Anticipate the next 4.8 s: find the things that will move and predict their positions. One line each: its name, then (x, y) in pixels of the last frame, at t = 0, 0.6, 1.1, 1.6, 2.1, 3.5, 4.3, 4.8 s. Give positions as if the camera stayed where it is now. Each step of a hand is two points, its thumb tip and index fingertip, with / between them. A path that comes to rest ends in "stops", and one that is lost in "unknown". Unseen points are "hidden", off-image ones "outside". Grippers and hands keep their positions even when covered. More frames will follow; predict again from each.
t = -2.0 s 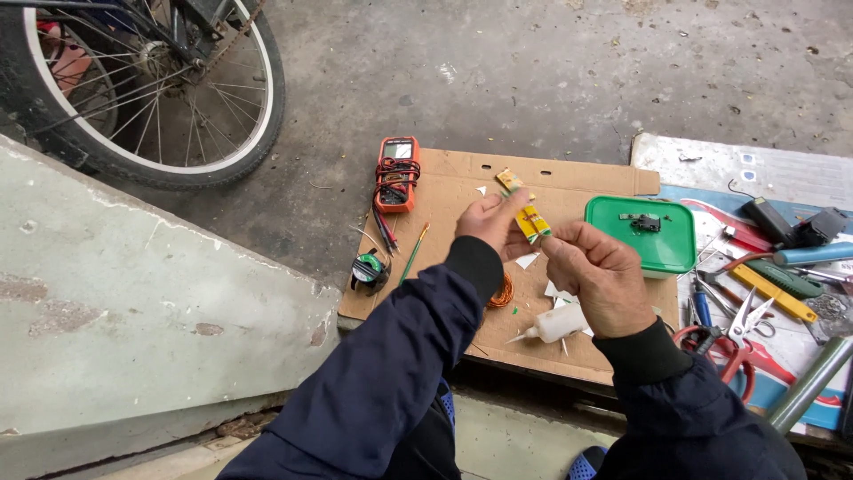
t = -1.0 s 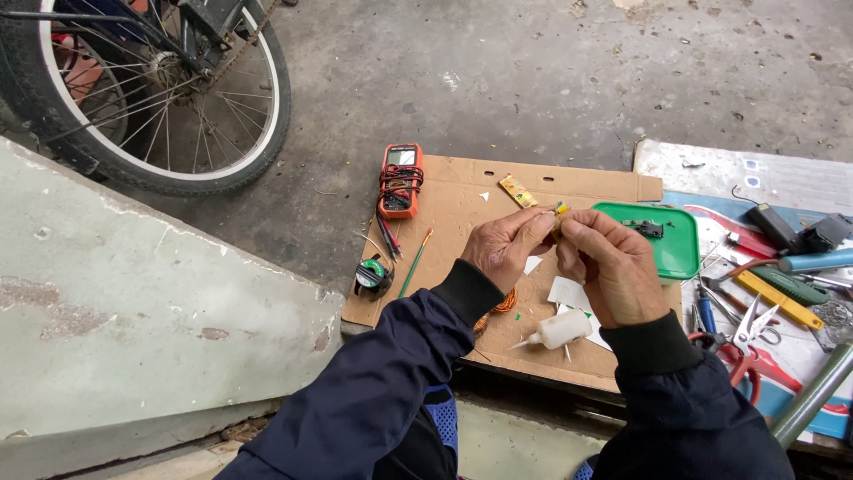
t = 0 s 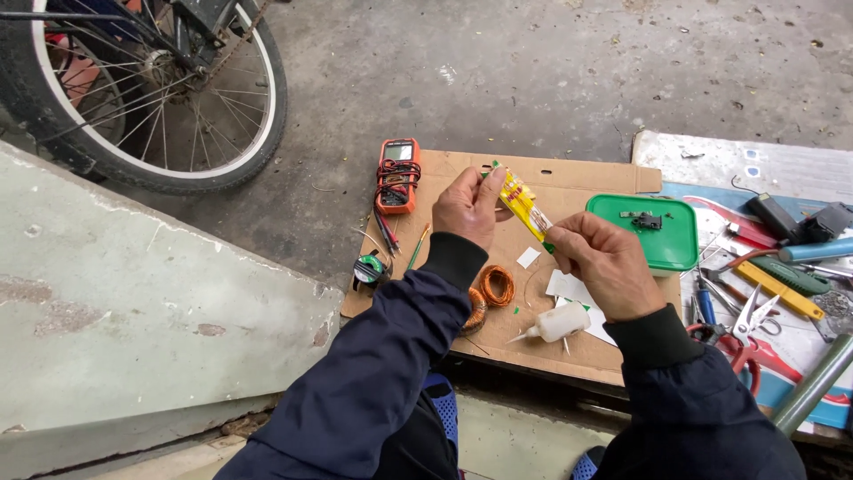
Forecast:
yellow and green cardboard wire shuttle: (524, 207) (496, 198) (486, 197) (507, 220) (538, 224) (516, 201) (509, 201) (517, 198)
left hand: (500, 169)/(504, 181) (457, 158)/(463, 168) (440, 158)/(446, 164) (466, 189)/(462, 189) (531, 249)/(547, 235) (481, 165)/(490, 166) (465, 160)/(479, 164) (463, 154)/(478, 158)
right hand: (550, 228)/(549, 240) (546, 236)/(546, 253) (550, 244)/(542, 224) (549, 242)/(541, 223) (558, 220)/(545, 207) (554, 237)/(554, 245) (558, 237)/(564, 230) (568, 232)/(560, 233)

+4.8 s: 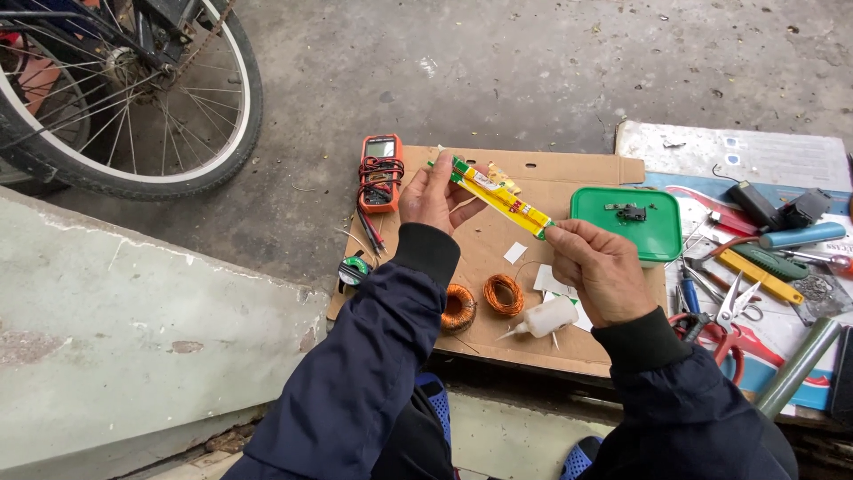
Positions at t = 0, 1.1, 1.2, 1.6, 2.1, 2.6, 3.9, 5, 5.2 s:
yellow and green cardboard wire shuttle: (498, 197) (543, 220) (536, 217) (533, 252) (537, 259) (518, 229) (479, 200) (512, 238) (523, 242)
left hand: (442, 153)/(458, 157) (529, 223)/(545, 209) (528, 227)/(540, 221) (538, 223)/(543, 219) (532, 217)/(538, 213) (506, 187)/(508, 194) (436, 159)/(435, 162) (509, 205)/(513, 210) (512, 204)/(520, 207)
right hand: (550, 231)/(542, 232) (555, 221)/(547, 225) (552, 222)/(543, 225) (551, 224)/(547, 235) (544, 226)/(544, 236) (528, 236)/(526, 249) (534, 242)/(528, 235) (533, 226)/(522, 236) (519, 231)/(513, 252)

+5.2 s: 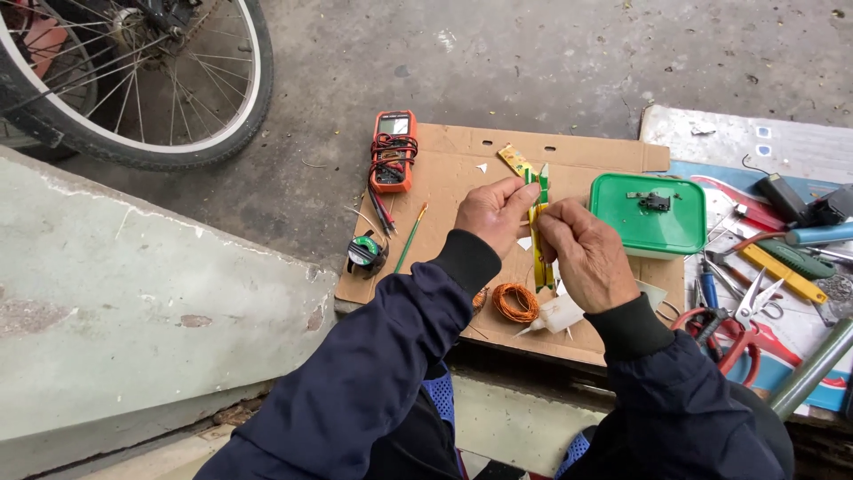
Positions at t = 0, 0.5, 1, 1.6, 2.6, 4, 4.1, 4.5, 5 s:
yellow and green cardboard wire shuttle: (540, 229) (511, 209) (493, 194) (514, 211) (536, 225) (531, 216) (527, 209) (518, 199) (506, 193)
left hand: (530, 189)/(538, 193) (489, 152)/(492, 166) (454, 138)/(460, 151) (470, 183)/(473, 186) (533, 200)/(536, 197) (528, 171)/(537, 180) (521, 162)/(529, 170) (487, 148)/(499, 148) (480, 145)/(491, 143)
right hand: (537, 217)/(530, 239) (528, 234)/(529, 257) (538, 249)/(532, 266) (558, 238)/(546, 224) (559, 219)/(550, 219) (547, 238)/(548, 247) (550, 243)/(549, 252) (555, 259)/(552, 274) (556, 264)/(551, 275)

